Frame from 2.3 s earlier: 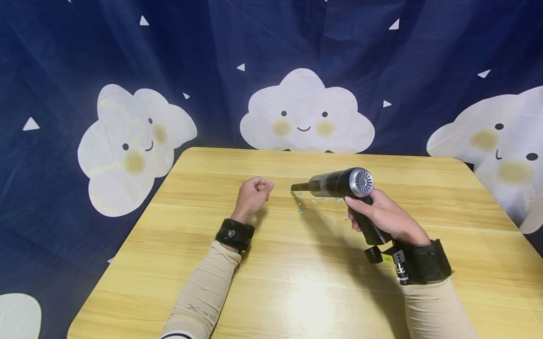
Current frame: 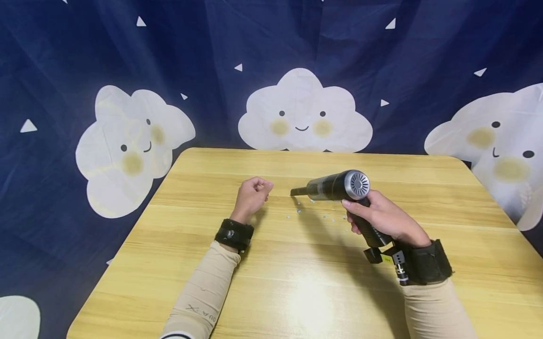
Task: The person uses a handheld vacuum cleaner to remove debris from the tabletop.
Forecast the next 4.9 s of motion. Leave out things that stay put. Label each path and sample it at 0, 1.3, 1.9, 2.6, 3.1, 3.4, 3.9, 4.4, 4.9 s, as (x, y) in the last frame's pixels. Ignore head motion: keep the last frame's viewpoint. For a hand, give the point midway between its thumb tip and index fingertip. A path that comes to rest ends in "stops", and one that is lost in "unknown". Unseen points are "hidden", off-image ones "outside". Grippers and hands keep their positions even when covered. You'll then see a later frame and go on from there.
black handheld vacuum cleaner: (343, 187) (349, 185) (352, 182) (353, 182) (354, 182) (355, 182) (355, 183) (354, 182) (365, 173)
right hand: (340, 203) (347, 201) (348, 198) (349, 197) (349, 197) (351, 197) (351, 199) (351, 196) (362, 190)

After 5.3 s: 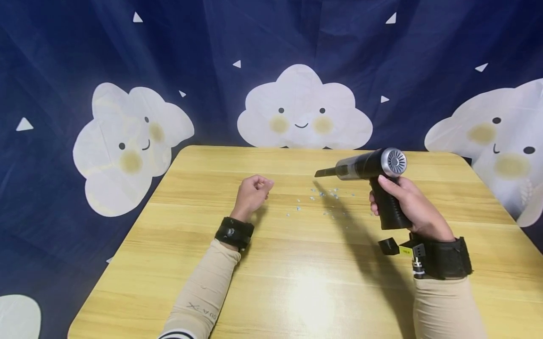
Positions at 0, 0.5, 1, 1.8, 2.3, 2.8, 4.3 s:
black handheld vacuum cleaner: (374, 167) (364, 172) (361, 174) stops
right hand: (374, 182) (365, 187) (362, 188) (361, 188) (364, 189) (363, 193) (364, 194)

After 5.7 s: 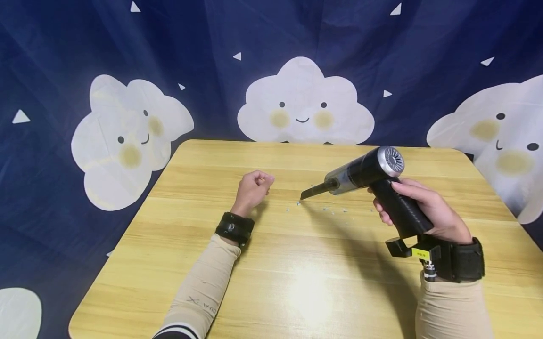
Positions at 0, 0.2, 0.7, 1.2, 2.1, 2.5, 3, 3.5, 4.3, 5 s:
black handheld vacuum cleaner: (369, 171) (368, 172) (366, 173) (364, 174) (362, 175) (364, 174) (364, 173) (362, 174) (357, 177) (348, 180)
left hand: (271, 179) (271, 180) (271, 180) (271, 180) (271, 179) (275, 184) (277, 183) stops
right hand: (384, 187) (382, 188) (380, 189) (379, 192) (376, 193) (378, 192) (379, 190) (377, 192) (371, 195) (363, 198)

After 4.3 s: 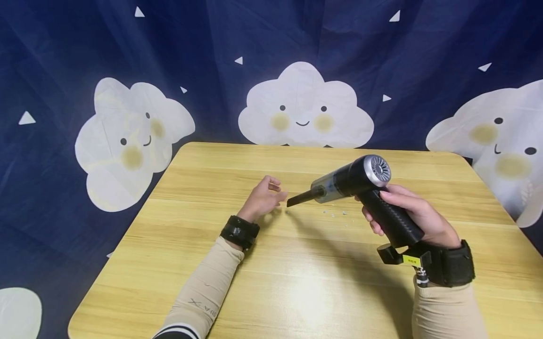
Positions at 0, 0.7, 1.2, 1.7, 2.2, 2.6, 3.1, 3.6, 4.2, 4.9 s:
black handheld vacuum cleaner: (356, 179) (348, 182) (346, 182) (347, 182) (351, 179) (354, 176) (360, 173) (364, 170) stops
right hand: (370, 197) (362, 199) (360, 200) (361, 200) (363, 198) (367, 194) (372, 189) (374, 186) stops

